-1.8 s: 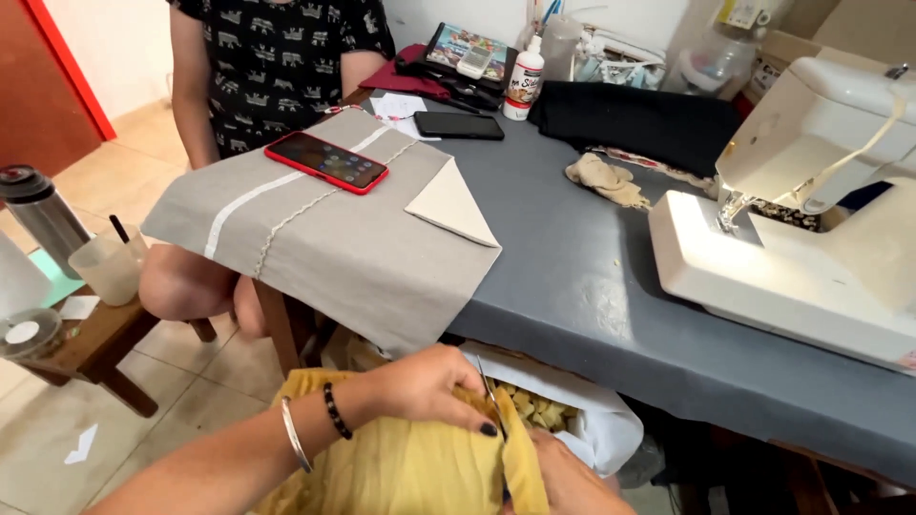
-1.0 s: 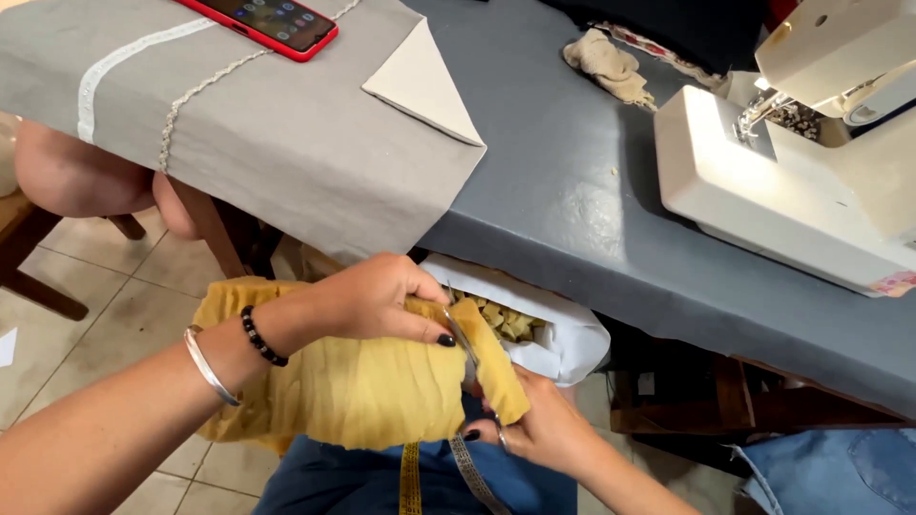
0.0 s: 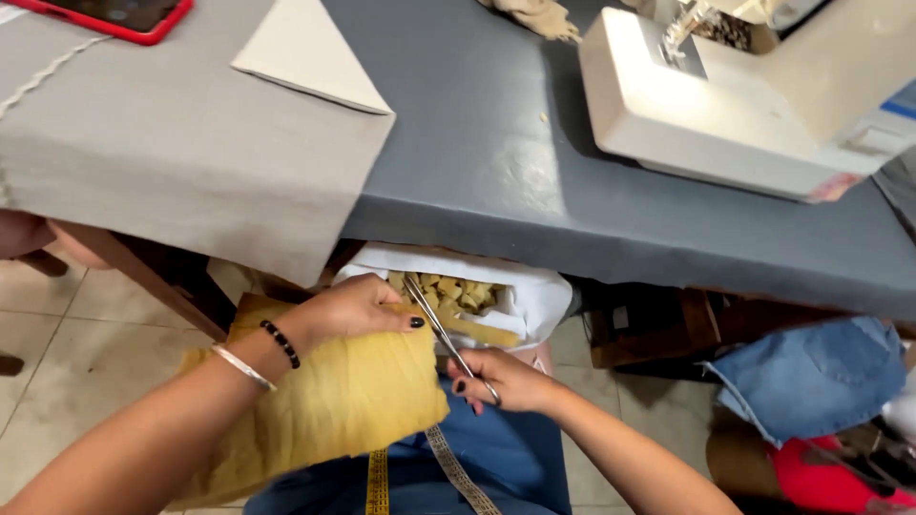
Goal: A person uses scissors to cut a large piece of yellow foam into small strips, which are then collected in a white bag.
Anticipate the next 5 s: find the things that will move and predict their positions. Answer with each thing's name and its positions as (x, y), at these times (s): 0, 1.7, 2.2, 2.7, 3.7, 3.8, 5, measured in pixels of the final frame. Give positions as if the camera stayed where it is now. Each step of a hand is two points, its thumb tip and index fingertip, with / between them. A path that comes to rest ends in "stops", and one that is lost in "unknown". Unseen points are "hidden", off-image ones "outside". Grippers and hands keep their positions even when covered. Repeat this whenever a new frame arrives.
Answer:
large yellow foam sheet: (322, 401) (353, 137) (512, 125) stops
metal scissors: (447, 340) (492, 316) (508, 322) (556, 371) (460, 347) (462, 345) (471, 338)
yellow foam strip: (482, 333) (482, 333) (482, 333) (501, 336) (409, 310) (407, 303) (434, 308)
left hand: (409, 326)/(399, 331) (291, 166)/(355, 77) (471, 216)/(487, 234) (475, 342)/(482, 326) (400, 334)/(405, 296) (393, 325)/(400, 291) (435, 330)/(430, 300)
right hand: (451, 386)/(461, 385) (501, 353)/(508, 329) (515, 358)/(525, 339) (533, 402)/(544, 395) (451, 384)/(468, 385) (454, 386)/(473, 385) (469, 361)/(475, 381)

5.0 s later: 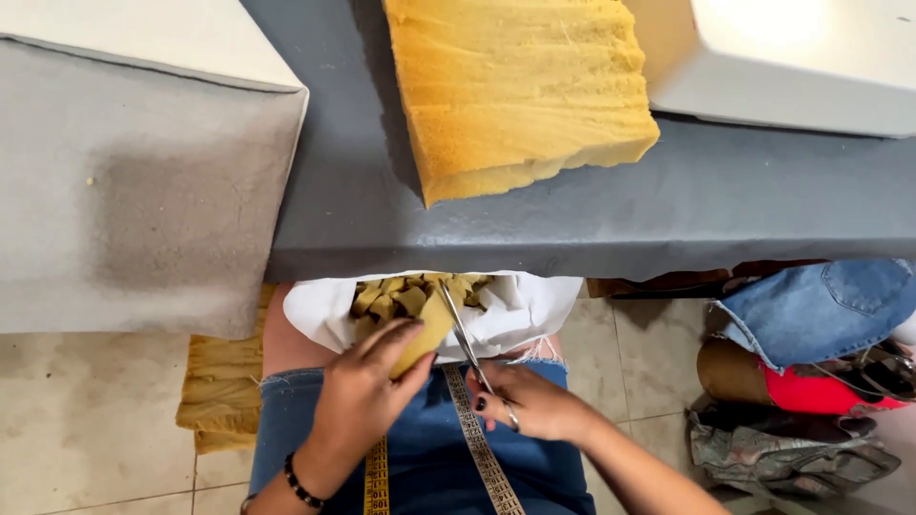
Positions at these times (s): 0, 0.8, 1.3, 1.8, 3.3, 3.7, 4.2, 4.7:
metal scissors: (472, 355) (485, 357) (475, 353) (464, 353) (463, 367) (466, 359) (454, 356) (508, 361)
yellow foam strip: (424, 332) (407, 304) (415, 304) (414, 325) (422, 320) (407, 306) (414, 301) hidden
left hand: (427, 359)/(417, 323) (380, 328)/(395, 299) (393, 325)/(404, 296) (421, 345)/(418, 306) (435, 340)/(419, 328) (410, 326)/(405, 307) (416, 325)/(402, 286) (405, 314)/(415, 302)
right hand: (474, 394)/(481, 401) (487, 405)/(495, 402) (479, 400)/(488, 397) (456, 402)/(478, 403) (469, 414)/(473, 411) (468, 406)/(477, 407) (453, 406)/(466, 404) (498, 414)/(507, 392)

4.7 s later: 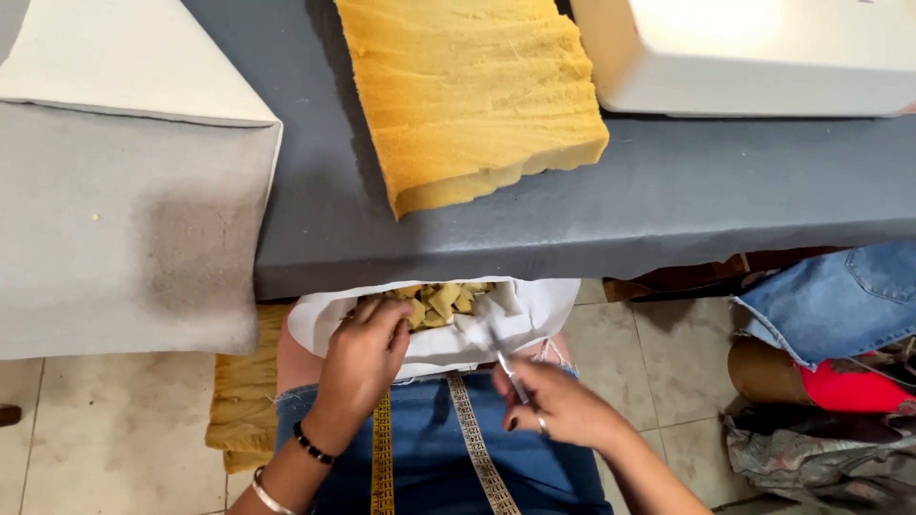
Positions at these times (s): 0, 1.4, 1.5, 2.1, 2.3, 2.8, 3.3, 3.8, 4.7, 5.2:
large yellow foam sheet: (472, 94) (472, 94) (472, 94) (472, 94) (472, 94) (476, 25) (436, 223) (426, 213) (451, 217) (453, 221)
metal scissors: (505, 363) (635, 344) (634, 342) (657, 356) (684, 378) (597, 385) (558, 429) (573, 419) (561, 383) (556, 378)
white fabric bag: (437, 320) (436, 317) (437, 319) (452, 332) (459, 379) stops
left hand: (403, 323)/(411, 311) (465, 345)/(479, 325) (467, 351)/(482, 331) (475, 409)/(494, 375) (407, 386)/(364, 412) (452, 202)/(458, 143) (433, 401)/(432, 373) (395, 362)/(330, 310) (449, 407)/(408, 288) (451, 413)/(410, 291)
right hand: (497, 415)/(506, 395) (560, 351)/(587, 362) (560, 348)/(585, 358) (595, 360)/(616, 358) (614, 399)/(624, 382) (568, 448)/(548, 419) (546, 498)/(531, 463) (553, 511)/(548, 450) (540, 445)/(526, 413) (538, 441)/(520, 406)

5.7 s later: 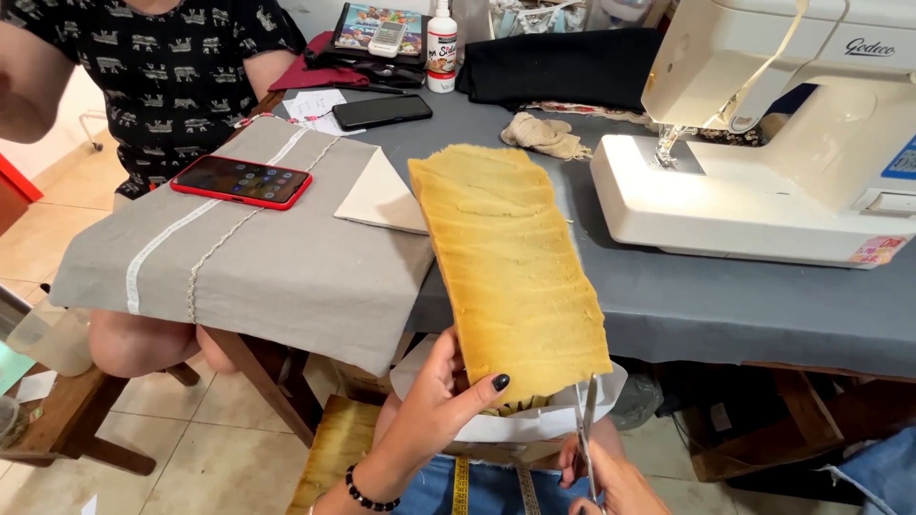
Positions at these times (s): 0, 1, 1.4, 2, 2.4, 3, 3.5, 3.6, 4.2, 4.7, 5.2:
large yellow foam sheet: (510, 269) (451, 289) (410, 285) (430, 289) (419, 309) (446, 359) (440, 360) (442, 365) (448, 331) (463, 357) (461, 350)
metal scissors: (584, 438) (567, 475) (554, 445) (551, 449) (531, 440) (538, 462) (524, 448) (526, 457) (563, 461) (552, 427) (544, 429)
left hand: (502, 374)/(483, 320) (492, 437)/(485, 389) (487, 431)/(481, 394) (475, 416)/(467, 372) (469, 431)/(463, 393) (459, 410)/(449, 375) (436, 402)/(425, 337) (428, 414)/(419, 347) (453, 375)/(432, 325) (474, 396)/(463, 353) (417, 365)/(348, 284)
right hand: (574, 491)/(559, 466) outside/(560, 477) (528, 498)/(559, 474) (537, 514)/(553, 473) (518, 499)/(533, 461) outside/(528, 457) (525, 488)/(538, 462) (529, 510)/(539, 457) outside (536, 513)/(558, 447) (537, 490)/(573, 454)

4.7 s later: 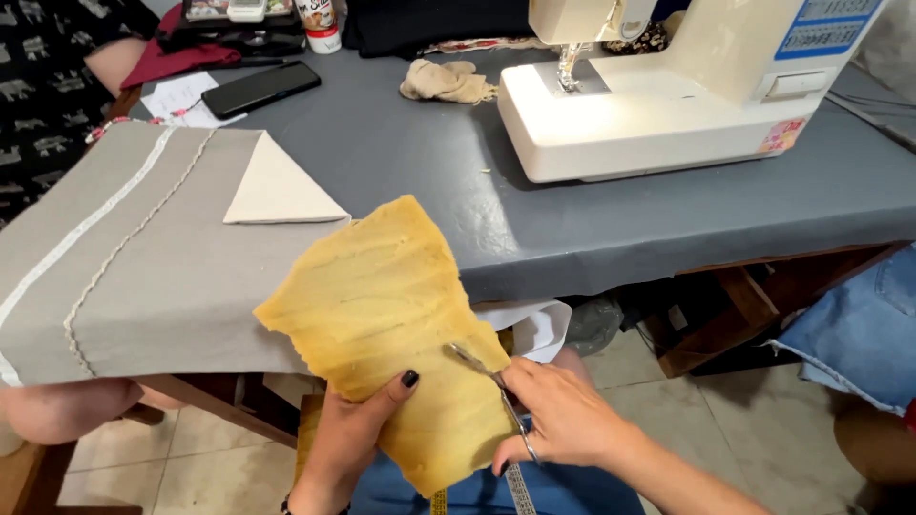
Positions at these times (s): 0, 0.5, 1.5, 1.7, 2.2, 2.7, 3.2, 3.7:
large yellow foam sheet: (389, 336) (380, 332) (420, 376) (422, 373) (426, 376) (430, 395) (395, 322) (396, 195)
metal scissors: (498, 381) (491, 384) (495, 373) (493, 370) (477, 353) (485, 361) (453, 261) (427, 90)
left hand: (406, 374)/(393, 331) (333, 360)/(229, 295) (380, 342)/(386, 297) (388, 345)/(401, 302) (398, 342)/(405, 314) (409, 352)/(421, 333) (394, 259)/(383, 239) (365, 87)/(375, 68)
right hand: (492, 469)/(509, 397) (493, 445)/(524, 400) (499, 439)/(529, 385) (506, 453)/(518, 373) (479, 422)/(513, 366) (476, 429)/(495, 352) (463, 354)/(487, 270) (451, 160)/(483, 113)

